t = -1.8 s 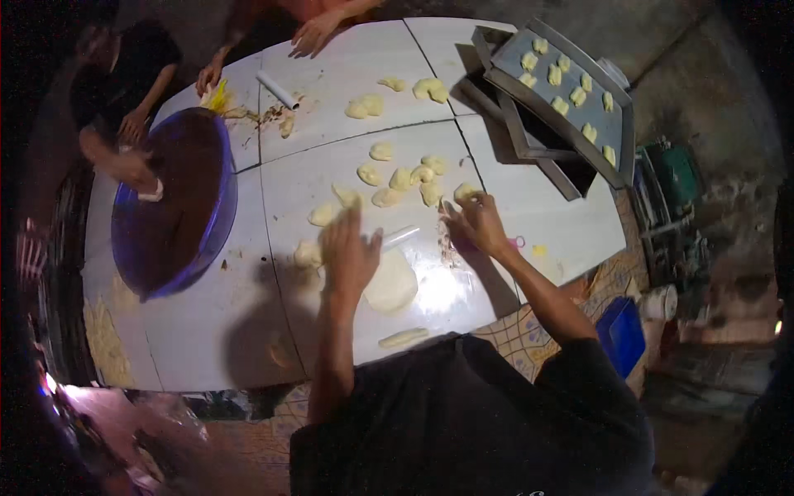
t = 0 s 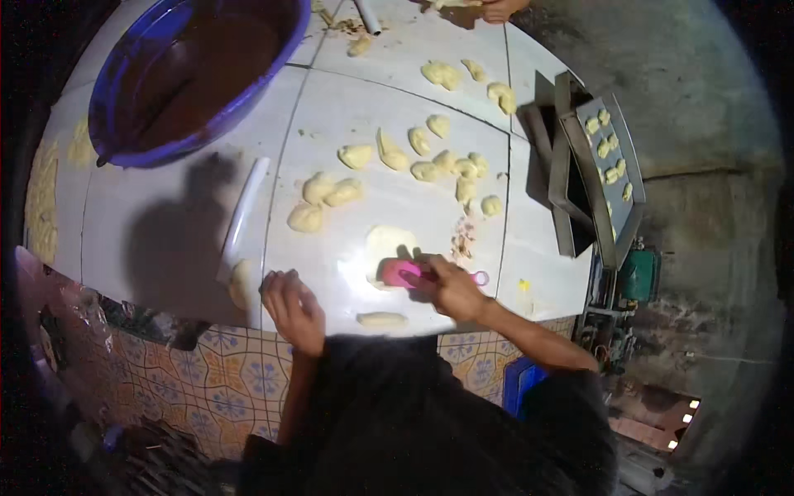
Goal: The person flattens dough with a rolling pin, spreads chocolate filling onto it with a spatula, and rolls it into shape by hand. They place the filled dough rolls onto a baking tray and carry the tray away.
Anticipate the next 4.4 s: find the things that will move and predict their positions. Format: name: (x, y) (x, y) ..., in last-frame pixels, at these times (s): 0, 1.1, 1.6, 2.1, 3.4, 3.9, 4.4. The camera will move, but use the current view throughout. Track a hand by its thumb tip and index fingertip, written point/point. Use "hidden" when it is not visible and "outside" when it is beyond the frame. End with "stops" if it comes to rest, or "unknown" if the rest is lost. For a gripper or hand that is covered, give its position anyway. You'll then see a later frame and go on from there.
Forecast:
pink spatula: (419, 274) (489, 257) stops
peeled banana piece: (360, 46) (371, 48) (326, 107) (319, 129) stops
left hand: (297, 283)/(293, 271) (318, 296)/(301, 284) (312, 297)/(301, 287) (323, 328)/(307, 319) (379, 258)/(383, 243) (382, 275)/(383, 265) (378, 262)/(383, 243)
right hand: (420, 287)/(407, 260) (359, 48)/(366, 57) (323, 111)/(318, 103) (304, 34)/(311, 31) (405, 260)/(393, 248) (406, 278)/(401, 269) (408, 257)/(403, 245)

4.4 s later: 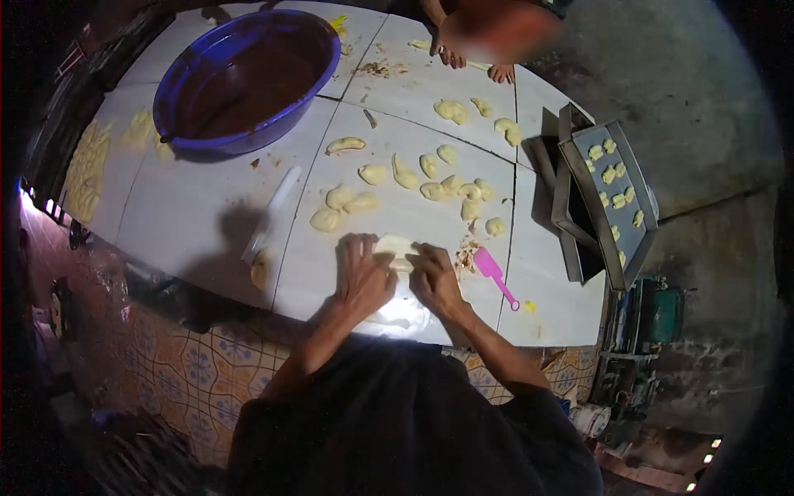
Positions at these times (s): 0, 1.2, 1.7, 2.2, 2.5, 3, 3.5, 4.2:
flattened dough piece for filling: (397, 255) (387, 318) (359, 309) (605, 246) (626, 230) (631, 233) (582, 359) (512, 453)
narrow dough roll: (391, 320) (386, 326) (355, 316) (601, 244) (622, 225) (630, 229) (583, 354) (518, 449)
metal baking tray with dough rolls: (613, 196) (613, 196) (613, 196) (613, 196) (613, 196) (636, 213) (598, 324) (556, 435)
left hand: (386, 267)/(392, 250) (365, 321)/(375, 296) (357, 311)/(356, 299) (516, 334)/(524, 308) (483, 374)/(484, 358) (518, 327)/(514, 311) (541, 309)/(543, 303) (564, 368)/(564, 366)
right hand: (415, 268)/(411, 256) (425, 328)/(411, 299) (372, 326)/(367, 300) (612, 242)/(601, 231) (622, 231)/(630, 230) (607, 274)/(609, 268) (525, 399)/(537, 388) (496, 418)/(493, 424)

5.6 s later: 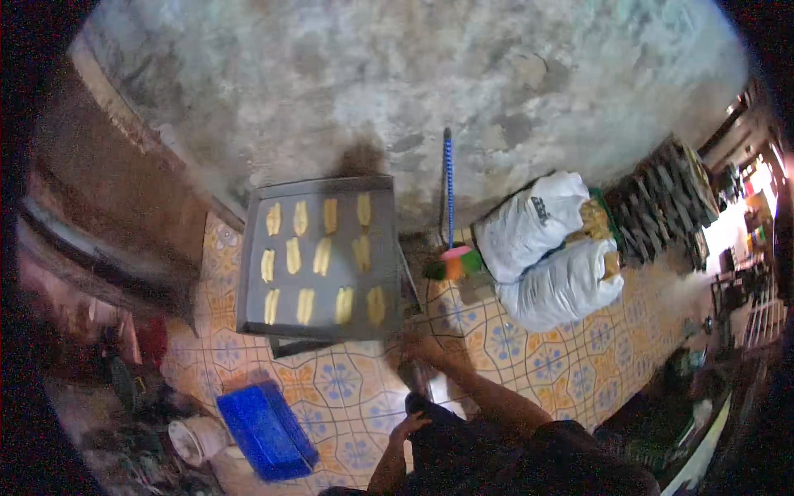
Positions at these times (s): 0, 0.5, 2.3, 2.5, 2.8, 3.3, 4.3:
handful of peeled bananas: hidden hidden (679, 147) (679, 147) (678, 145) (670, 136) (717, 252)
left hand: (427, 416)/(425, 412) (488, 398)/(484, 393) (604, 260)/(598, 263) (647, 174)/(641, 171) (676, 145)/(673, 138) (667, 137)/(664, 132) (710, 249)/(708, 253)
right hand: (406, 345)/(405, 338) (522, 444)/(517, 443) (699, 217)/(695, 214) (699, 186)/(697, 183) (678, 172)/(679, 165) (681, 170)/(682, 161) (714, 247)/(711, 250)

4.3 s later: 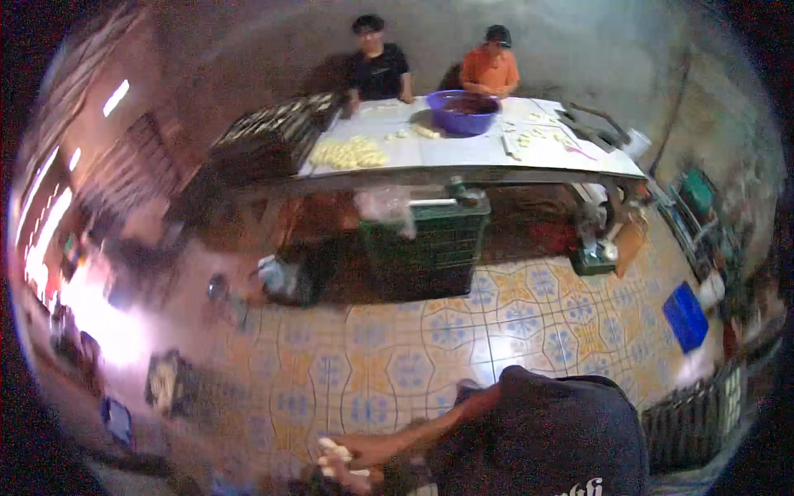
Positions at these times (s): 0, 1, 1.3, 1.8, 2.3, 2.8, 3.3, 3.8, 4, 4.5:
pink spatula: (578, 151) (578, 151) (578, 151) (578, 151) (567, 152) (549, 143) (550, 146) (550, 149) hidden hidden
handful of peeled bananas: (335, 454) (508, 197) (492, 157) (472, 149) (485, 137) stops
peeled banana: hidden hidden hidden hidden (523, 157) (534, 149) (539, 144) stops
left hand: (319, 456)/(317, 447) (512, 197)/(506, 197) (496, 154)/(488, 155) (463, 154)/(456, 148) (517, 152)/(519, 152) (525, 145)/(529, 145) (528, 141)/(534, 141) stops
right hand: (340, 469)/(319, 454) (531, 236)/(529, 232) (537, 207)/(535, 206) (572, 163)/(572, 161) (565, 152)/(565, 154) (550, 149)/(546, 145) (548, 152)/(548, 149) (548, 155)/(548, 151) (546, 156)/(547, 151) (541, 159)/(539, 149)

